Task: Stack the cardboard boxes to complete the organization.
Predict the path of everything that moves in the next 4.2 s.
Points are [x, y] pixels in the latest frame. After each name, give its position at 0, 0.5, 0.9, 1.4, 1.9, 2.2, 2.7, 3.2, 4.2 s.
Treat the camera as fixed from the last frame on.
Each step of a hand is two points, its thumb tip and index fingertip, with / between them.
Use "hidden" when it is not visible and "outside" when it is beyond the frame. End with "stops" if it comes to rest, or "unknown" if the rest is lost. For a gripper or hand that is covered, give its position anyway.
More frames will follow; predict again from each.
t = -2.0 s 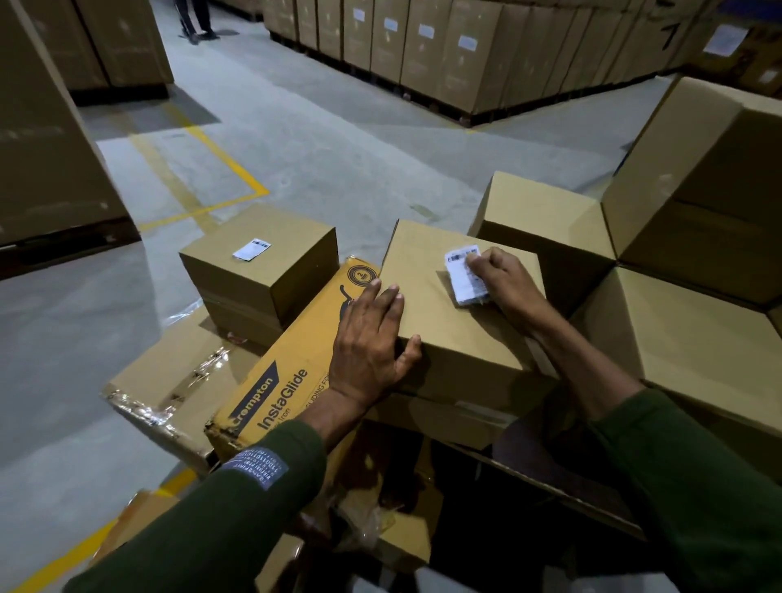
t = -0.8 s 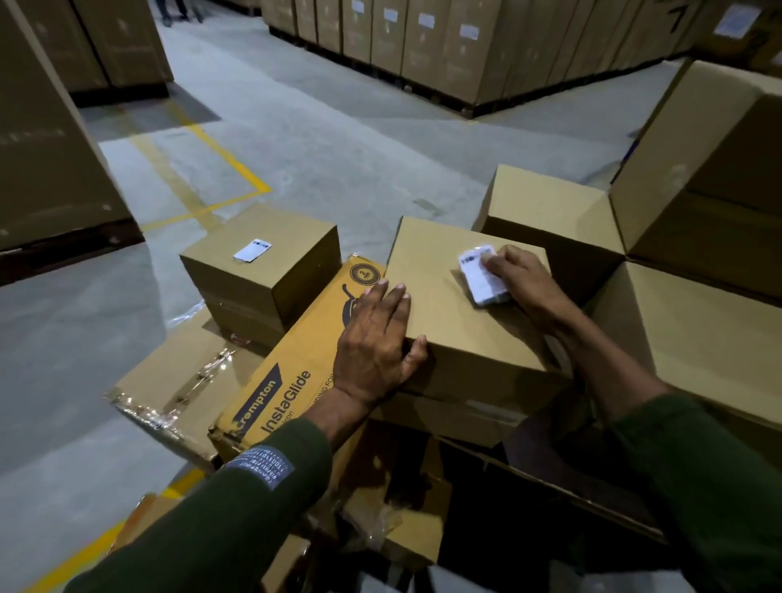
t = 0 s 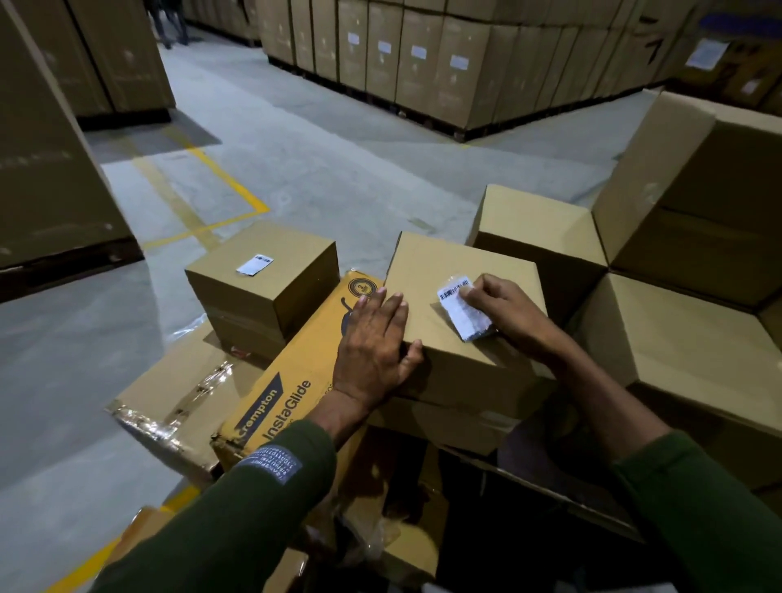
plain brown cardboard box: [462, 336] [452, 343] [447, 344] [447, 344] [447, 344] [447, 344] [447, 344] [445, 339] [383, 256]
white barcode label: [463, 308] [484, 310] [335, 388] outside hidden hidden hidden hidden hidden
left hand: [415, 337]/[399, 304] [418, 351]/[386, 302] [286, 481]/[230, 437] outside outside [239, 483]/[202, 425] [415, 398]/[396, 336] [419, 379]/[425, 305] [302, 291]/[315, 226]
right hand: [460, 288]/[475, 305] [495, 308]/[490, 314] [349, 384]/[345, 379] outside [191, 571]/[183, 566] [274, 440]/[270, 429] [488, 387]/[498, 342] [486, 406]/[508, 340] [422, 315]/[438, 253]

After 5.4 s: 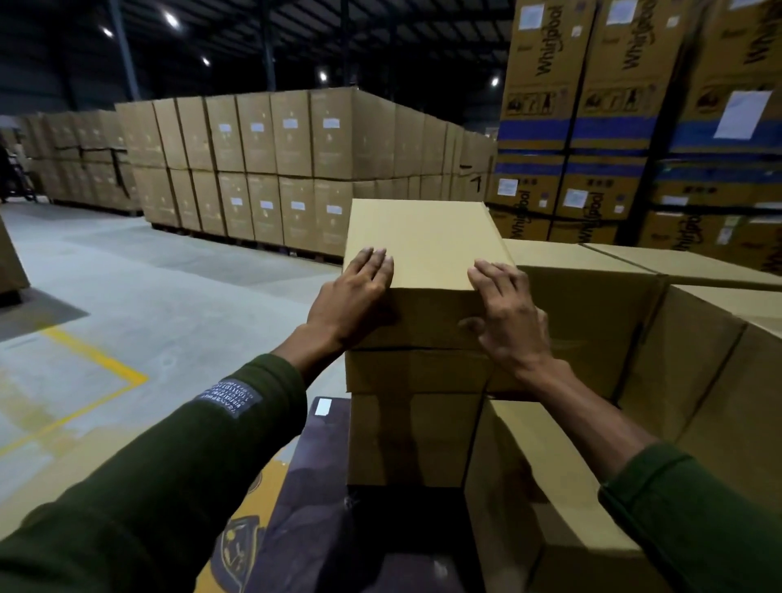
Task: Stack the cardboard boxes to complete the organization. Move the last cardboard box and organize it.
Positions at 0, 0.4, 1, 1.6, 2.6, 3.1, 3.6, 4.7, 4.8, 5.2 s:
plain brown cardboard box: [422, 293] [425, 295] [425, 307] [435, 311] stops
plain brown cardboard box: [85, 536] [85, 536] [85, 536] [85, 536] [93, 507] [72, 535] [40, 531] outside outside outside
white barcode label: [70, 507] [70, 507] [70, 507] [70, 507] [70, 507] [39, 544] outside [171, 549] [232, 549] [331, 542]
left hand: [391, 310]/[386, 248] [399, 301]/[397, 244] [401, 295]/[401, 245] [380, 358]/[361, 313] [143, 526]/[85, 509] outside/[43, 576] [23, 584]/outside outside outside outside/[292, 585]
right hand: [467, 325]/[475, 269] [469, 314]/[477, 262] [471, 303]/[477, 255] [413, 354]/[406, 329] [191, 490]/[178, 459] [153, 513]/[112, 475] [106, 521]/[88, 480] outside/[325, 551] outside/[372, 563] outside/[440, 588]

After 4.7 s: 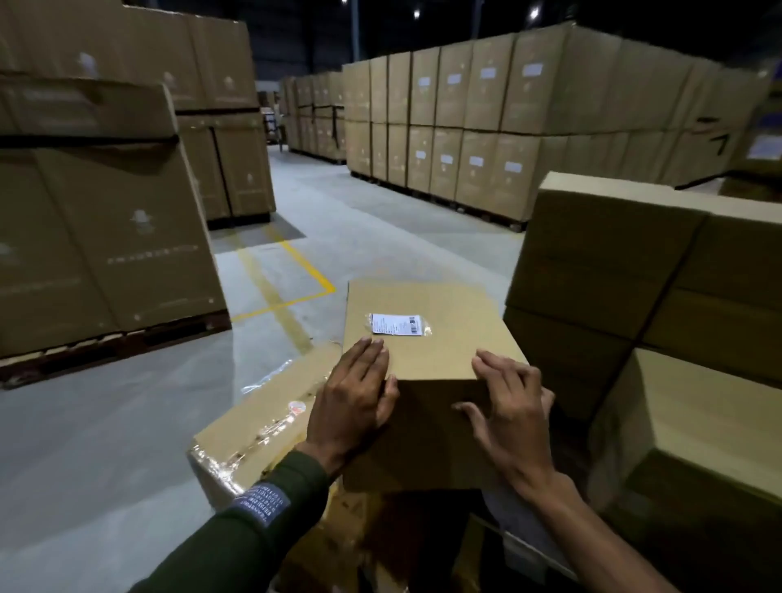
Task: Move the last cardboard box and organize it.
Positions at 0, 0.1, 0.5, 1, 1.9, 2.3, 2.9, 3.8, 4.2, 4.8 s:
plain brown cardboard box: [428, 379] [462, 400] [512, 417] [483, 384] [460, 367] [462, 373] [463, 370] [465, 372] [468, 374] [472, 371]
white barcode label: [397, 325] [425, 340] [477, 370] [474, 353] [458, 349] [463, 353] [471, 357] [472, 355] [481, 339] [465, 339]
left hand: [389, 374]/[384, 352] [418, 390]/[412, 368] [465, 417]/[448, 386] [445, 395]/[441, 371] [441, 394]/[442, 370] [442, 397]/[443, 372] [441, 390]/[442, 368] [442, 397]/[442, 369] stops
right hand: [459, 408]/[477, 361] [485, 430]/[504, 382] [521, 474]/[548, 429] [528, 391]/[537, 391] [467, 367]/[451, 346] [456, 362]/[451, 338] [472, 360]/[480, 348] [471, 365]/[477, 343] [474, 340]/[486, 339] [460, 327]/[463, 344]

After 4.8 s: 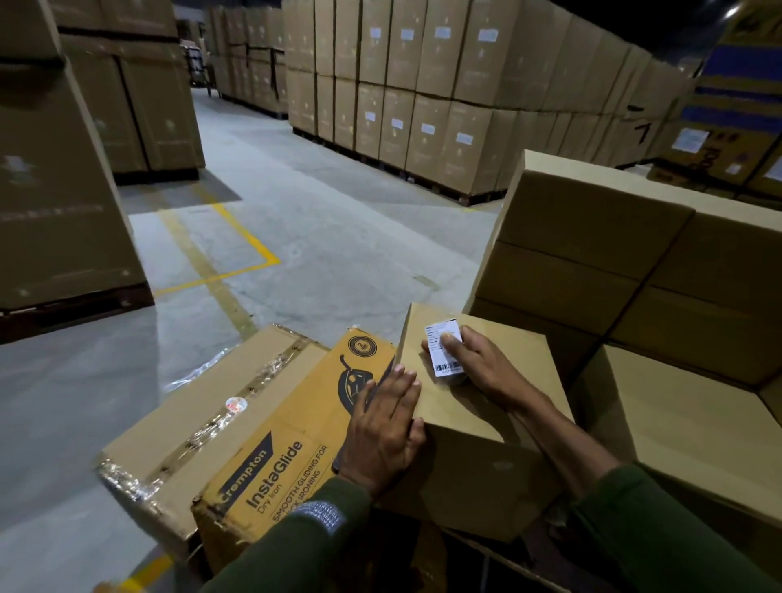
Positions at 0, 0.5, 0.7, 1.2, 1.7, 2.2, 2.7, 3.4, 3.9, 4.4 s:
plain brown cardboard box: [479, 419] [480, 420] [476, 419] [470, 414] [457, 412] [471, 452] outside stops
white barcode label: [445, 347] [459, 346] [451, 362] [450, 348] [456, 341] [464, 364] [208, 444] outside outside hidden
left hand: [417, 417]/[417, 380] [418, 417]/[417, 381] [418, 417]/[418, 381] [419, 416]/[416, 382] [418, 417]/[417, 380] [405, 414]/[388, 367] [132, 557]/[91, 502] outside outside [305, 510]/[280, 450]
right hand: [440, 334]/[439, 349] [454, 331]/[450, 343] [445, 348]/[442, 360] [444, 333]/[439, 342] [451, 327]/[446, 336] [465, 359]/[459, 366] [222, 445]/[230, 454] outside outside [357, 475]/[349, 463]

